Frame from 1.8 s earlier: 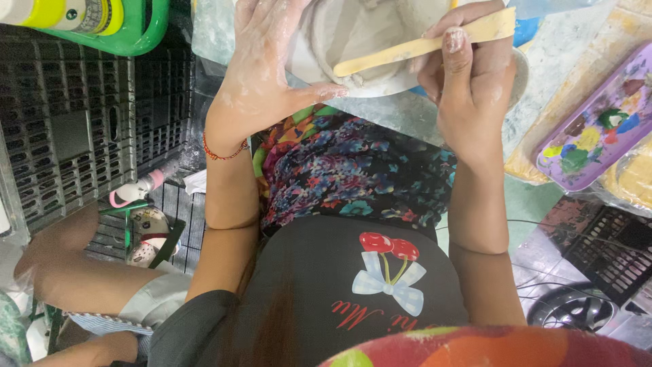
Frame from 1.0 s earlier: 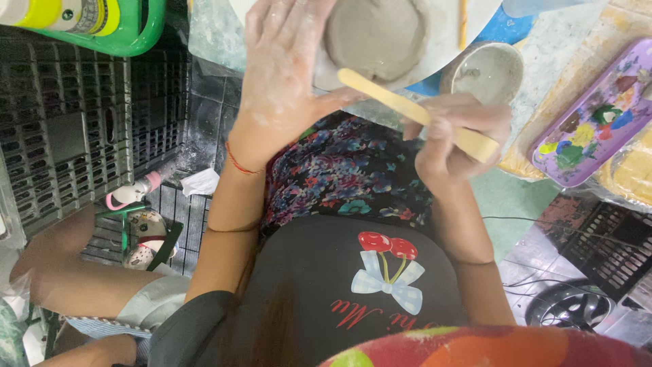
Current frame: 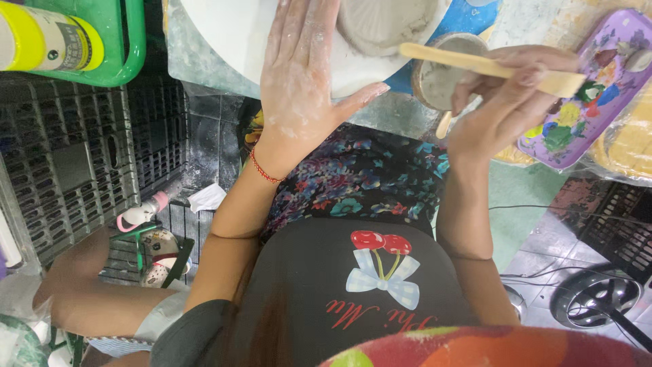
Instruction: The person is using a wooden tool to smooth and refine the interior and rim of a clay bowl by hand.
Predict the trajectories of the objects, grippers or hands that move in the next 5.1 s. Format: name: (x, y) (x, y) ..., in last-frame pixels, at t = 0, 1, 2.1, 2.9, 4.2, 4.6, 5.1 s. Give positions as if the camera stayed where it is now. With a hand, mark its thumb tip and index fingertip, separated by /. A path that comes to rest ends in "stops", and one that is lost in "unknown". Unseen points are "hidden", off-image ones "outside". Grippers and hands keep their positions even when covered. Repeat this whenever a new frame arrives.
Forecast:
wooden sculpting tool: (491, 67) (475, 68) (486, 56) (443, 65) (462, 47) (475, 48) (444, 51)
shallow grey clay bowl: (387, 8) (388, 6) outside outside hidden hidden hidden
white round turntable: (314, 5) outside outside outside outside outside outside
left hand: (381, 85)/outside (380, 80)/outside (385, 73)/outside (377, 67)/outside (389, 59)/(353, 14) (393, 57)/(351, 11) (393, 54)/(352, 9)
right hand: (537, 74)/(516, 63) (520, 79)/(505, 68) (526, 66)/(506, 57) (459, 74)/(467, 79) (467, 53)/(474, 58) (485, 50)/(491, 54) (454, 59)/(465, 62)

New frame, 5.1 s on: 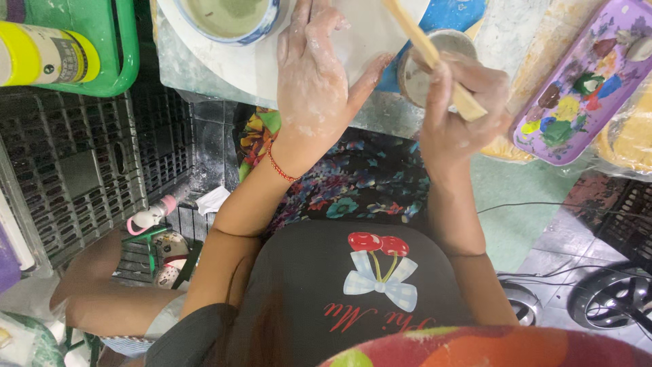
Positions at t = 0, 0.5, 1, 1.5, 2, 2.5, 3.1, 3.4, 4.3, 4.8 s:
wooden sculpting tool: (433, 55) (432, 53) (475, 45) (495, 41) (445, 47) (427, 33) (435, 36) (443, 40) (409, 47) (432, 50)
white round turntable: (291, 6) (291, 6) (291, 6) (291, 6) (291, 6) (282, 18) (288, 18) stops
blue and white water bowl: (228, 7) (228, 7) (228, 7) (228, 7) (228, 7) (229, 20) (234, 23) (239, 25) (239, 28) (244, 26)
left hand: (384, 58)/(339, 17) (377, 63)/(334, 16) (376, 65)/(336, 17) (374, 62)/(336, 22) (367, 60)/(336, 25) (371, 57)/(332, 16) (371, 58)/(344, 36) (380, 53)/(350, 34) (379, 50)/(349, 34) (376, 56)/(350, 31)
right hand: (443, 63)/(455, 65) (440, 62)/(451, 62) (487, 46)/(497, 47) (512, 43)/(513, 42) (454, 36)/(459, 38) (434, 24)/(442, 32) (442, 23)/(447, 30) (446, 30)/(447, 32) (413, 45)/(426, 51) (449, 48)/(454, 52)

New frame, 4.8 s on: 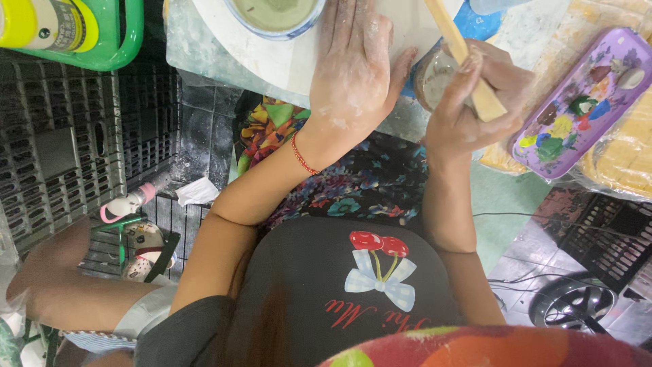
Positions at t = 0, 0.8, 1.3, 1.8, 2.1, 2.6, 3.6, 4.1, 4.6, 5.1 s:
wooden sculpting tool: (461, 54) (457, 21) (440, 18) (435, 36) (437, 37) (418, 29) (499, 9) (517, 3) (465, 19) (485, 55)
blue and white water bowl: (276, 5) (279, 5) (281, 9) (283, 12) (284, 16) (284, 16) (284, 16) (284, 13) hidden hidden
left hand: (404, 54)/(384, 25) (407, 57)/(377, 16) (401, 58)/(377, 23) (407, 52)/(379, 27) (406, 56)/(375, 9) (408, 60)/(378, 29) (399, 60)/(380, 14) (397, 60)/outside (347, 58)/(342, 2) (350, 55)/(345, 3)
right hand: (480, 54)/(483, 59) (455, 3)/(467, 8) outside (443, 11)/(445, 29) (444, 18)/(448, 29) (419, 12)/(428, 22) outside outside outside/(498, 7) (529, 30)/(513, 49)

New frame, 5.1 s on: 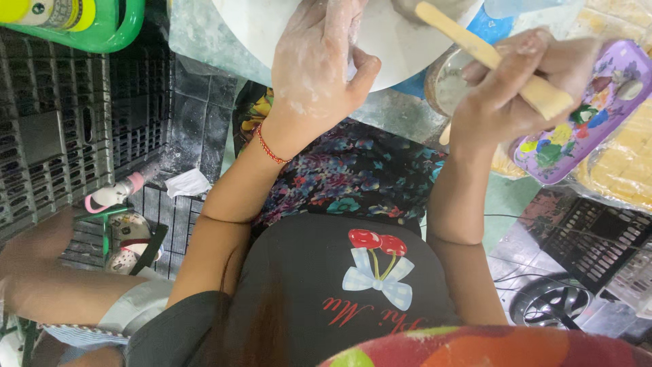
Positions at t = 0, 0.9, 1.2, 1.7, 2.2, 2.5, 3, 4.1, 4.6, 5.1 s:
wooden sculpting tool: (493, 59) (495, 7) (504, 9) (478, 11) (466, 27) (452, 28) (460, 30) (479, 26) (473, 26) (489, 18)
left hand: (355, 52)/outside (359, 48)/(353, 2) (362, 42)/(353, 4) (374, 35)/outside (371, 40)/outside (370, 41)/outside (369, 40)/(360, 0) (369, 39)/(357, 9) (371, 37)/(352, 4) (374, 37)/(361, 5)
right hand: (539, 36)/(520, 54) outside outside outside outside/(481, 17) (470, 4)/(462, 37) (494, 0)/(477, 27) outside/(494, 11) outside/(489, 2) outside

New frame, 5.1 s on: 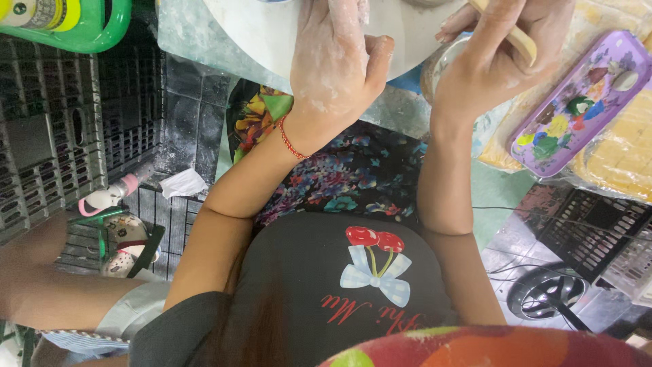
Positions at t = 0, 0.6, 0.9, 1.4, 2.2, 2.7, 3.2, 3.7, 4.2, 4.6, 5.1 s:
wooden sculpting tool: (491, 12) (492, 14) (538, 26) (526, 26) (471, 40) (470, 19) (460, 23) (468, 19) (462, 27) (448, 31) (462, 36)
shallow grey clay bowl: (430, 1) (432, 1) (433, 1) (424, 0) (390, 20) (377, 28) stops
left hand: (373, 32)/outside (374, 31)/(360, 9) (375, 38)/(371, 1) (348, 40)/(352, 3) (318, 21)/(310, 3) (299, 18)/(291, 6) unknown
right hand: outside outside outside/(545, 12) (524, 5)/(539, 5) (482, 38)/(496, 51) (482, 16)/(492, 26) (470, 22)/(480, 29) (477, 17)/(484, 25) (476, 17)/(485, 27) (465, 23)/(475, 31) (469, 22)/(484, 33)

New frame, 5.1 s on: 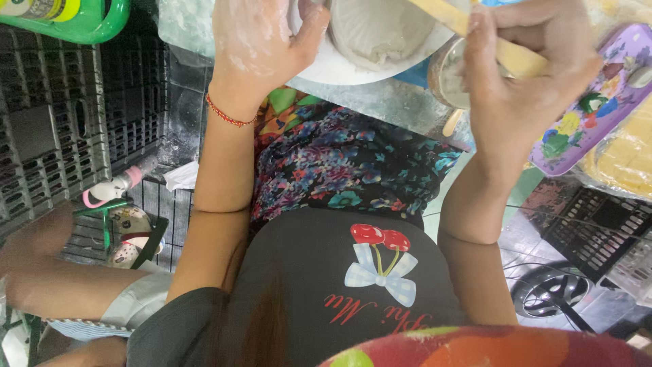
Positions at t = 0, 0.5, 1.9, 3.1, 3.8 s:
wooden sculpting tool: (471, 29) (468, 20) (417, 49) (442, 46) (459, 28)
right hand: (478, 15)/(494, 25) (477, 27)/(504, 18) (419, 60)/(433, 66) (456, 48)/(462, 60) (466, 28)/(472, 34)

